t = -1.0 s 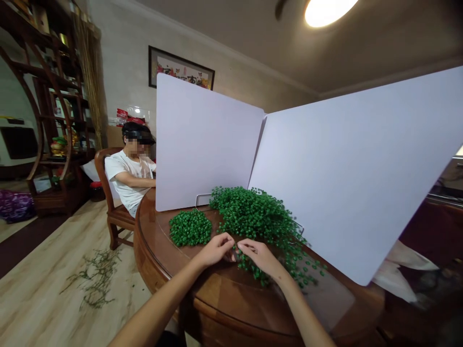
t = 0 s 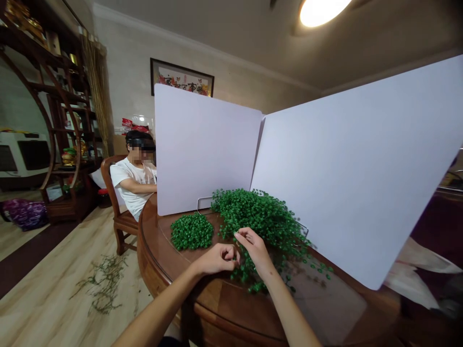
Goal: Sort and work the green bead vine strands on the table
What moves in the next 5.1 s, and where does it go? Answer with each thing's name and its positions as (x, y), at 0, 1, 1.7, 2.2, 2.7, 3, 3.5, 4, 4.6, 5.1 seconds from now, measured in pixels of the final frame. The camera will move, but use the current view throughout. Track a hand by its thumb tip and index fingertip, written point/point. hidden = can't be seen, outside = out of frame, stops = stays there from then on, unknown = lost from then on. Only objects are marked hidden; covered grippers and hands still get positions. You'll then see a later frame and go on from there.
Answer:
green bead vine strand: (253, 271) (240, 272) (232, 280) (232, 281) (229, 292) (228, 293) (229, 287) (227, 295) (227, 295) (228, 289)
left hand: (238, 267)/(227, 258) (237, 245)/(238, 252) (237, 245)/(233, 257) (235, 247)/(233, 255) (234, 251)/(233, 257) (236, 250)/(235, 258) (234, 250)/(233, 256) (232, 257)/(233, 261) (235, 254)/(238, 259) (236, 250)/(239, 254)
right hand: (236, 234)/(238, 236) (236, 236)/(239, 242) (237, 243)/(227, 236) (238, 247)/(231, 249) (230, 228)/(229, 227) (205, 220)/(204, 214) (232, 240)/(226, 241) (241, 240)/(235, 239) (210, 219)/(207, 214) (239, 248)/(234, 250)

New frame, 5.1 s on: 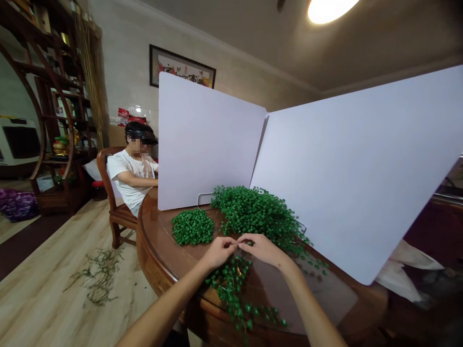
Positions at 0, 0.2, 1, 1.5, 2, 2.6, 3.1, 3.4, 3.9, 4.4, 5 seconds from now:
green bead vine strand: (231, 283) (231, 283) (230, 294) (232, 292) (235, 285) (228, 289) (227, 288) (228, 290) (227, 289) (228, 292) (230, 294)
left hand: (239, 247)/(241, 250) (239, 246)/(239, 250) (241, 257)/(242, 260) (243, 257)/(244, 259) (237, 248)/(236, 248) (241, 246)/(238, 248) (238, 248)/(236, 249) (238, 248)/(237, 249) (236, 245)/(234, 247) (236, 249)/(237, 250) (236, 247)/(234, 245)
right hand: (242, 245)/(237, 246) (242, 246)/(236, 247) (247, 232)/(243, 231) (206, 214)/(207, 207) (246, 250)/(239, 251) (242, 246)/(237, 246) (241, 248)/(235, 245) (241, 245)/(236, 245) (238, 244)/(235, 244) (231, 225)/(228, 225) (241, 235)/(234, 231)

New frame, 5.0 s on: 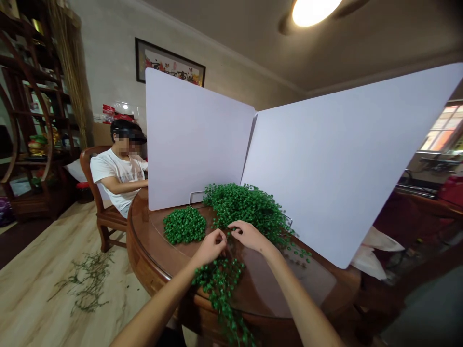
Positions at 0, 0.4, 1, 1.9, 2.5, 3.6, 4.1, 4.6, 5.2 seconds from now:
green bead vine strand: (221, 287) (221, 288) (223, 291) (216, 282) (231, 276) (227, 276) (230, 275) (232, 276) (242, 275)
left hand: (227, 243)/(225, 241) (228, 240)/(228, 241) (230, 248)/(230, 252) (221, 226)/(223, 228) (235, 246)/(236, 247) (234, 245)/(229, 247) (231, 243)/(227, 244) (236, 263)/(235, 248) (240, 258)/(239, 253)
right hand: (231, 231)/(225, 228) (228, 237)/(224, 238) (229, 222)/(224, 221) (225, 246)/(222, 244) (240, 238)/(237, 240) (237, 245)/(237, 249) (241, 241)/(234, 246) (234, 241)/(235, 243) (242, 237)/(244, 239)

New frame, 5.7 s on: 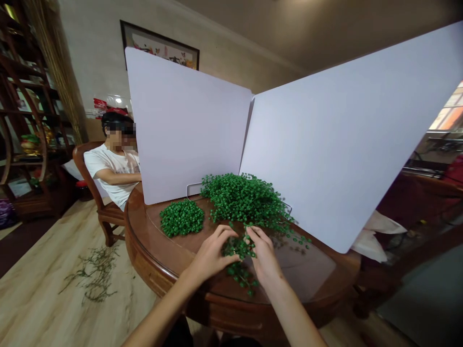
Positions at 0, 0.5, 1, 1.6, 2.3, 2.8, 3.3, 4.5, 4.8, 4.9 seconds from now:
green bead vine strand: (241, 258) (230, 248) (239, 246) (244, 222) (286, 230) (274, 250) (267, 271) (244, 241) (236, 248) (235, 247)
left hand: (238, 254)/(239, 242) (220, 229)/(219, 234) (235, 263)/(241, 262) (228, 225)/(234, 211) (245, 208)/(253, 200) (230, 212)/(237, 223) (230, 221)/(230, 222) (217, 214)/(218, 220) (221, 216)/(231, 223) (220, 216)/(232, 223)
right hand: (244, 227)/(246, 229) (244, 231)/(245, 232) (244, 226)/(244, 230) (256, 218)/(256, 215) (247, 226)/(245, 221) (235, 241)/(229, 233) unknown

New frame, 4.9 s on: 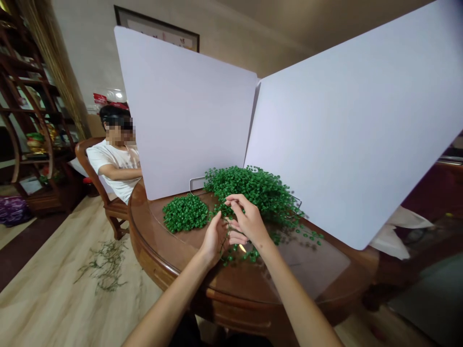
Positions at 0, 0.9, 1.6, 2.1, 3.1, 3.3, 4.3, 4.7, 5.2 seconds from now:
green bead vine strand: (240, 246) (239, 249) (294, 251) (291, 249) (277, 245) (276, 247) (273, 253) (264, 246) (260, 241)
left hand: (223, 212)/(237, 220) (225, 221)/(221, 216) (230, 229)/(243, 233) (244, 249)/(238, 246) (233, 239)/(231, 244) (233, 239)/(230, 244) (231, 244)/(229, 252) (229, 243)/(232, 246) (230, 242)/(231, 249)
right hand: (234, 204)/(226, 203) (230, 221)/(221, 220) (262, 240)/(253, 224) (259, 245)/(246, 236) (238, 241)/(230, 239) (237, 243)/(229, 240) (238, 233)/(235, 233) (222, 216)/(218, 216) (205, 205)/(202, 199)

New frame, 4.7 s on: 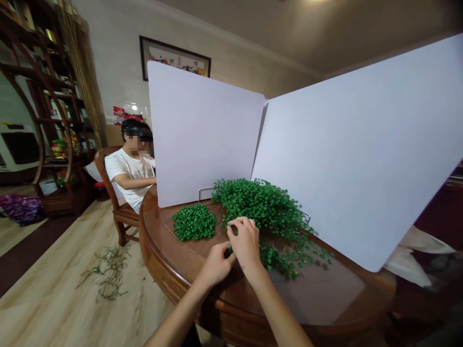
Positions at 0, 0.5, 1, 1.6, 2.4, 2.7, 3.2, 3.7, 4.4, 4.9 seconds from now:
left hand: (238, 253)/(242, 256) (240, 252)/(240, 259) (235, 241)/(233, 247) (232, 241)/(226, 245) (237, 253)/(236, 253) (241, 251)/(238, 255) (234, 249)/(232, 245) (229, 239)/(228, 240) (227, 239)/(229, 239) (223, 240)/(227, 242)
right hand: (232, 226)/(228, 226) (216, 214)/(212, 208) (230, 241)/(226, 240) (233, 242)/(230, 242) (240, 231)/(239, 231) (226, 224)/(223, 224) (220, 221)/(215, 216) (231, 233)/(227, 232) (229, 238)/(225, 238) (227, 239)/(225, 240)

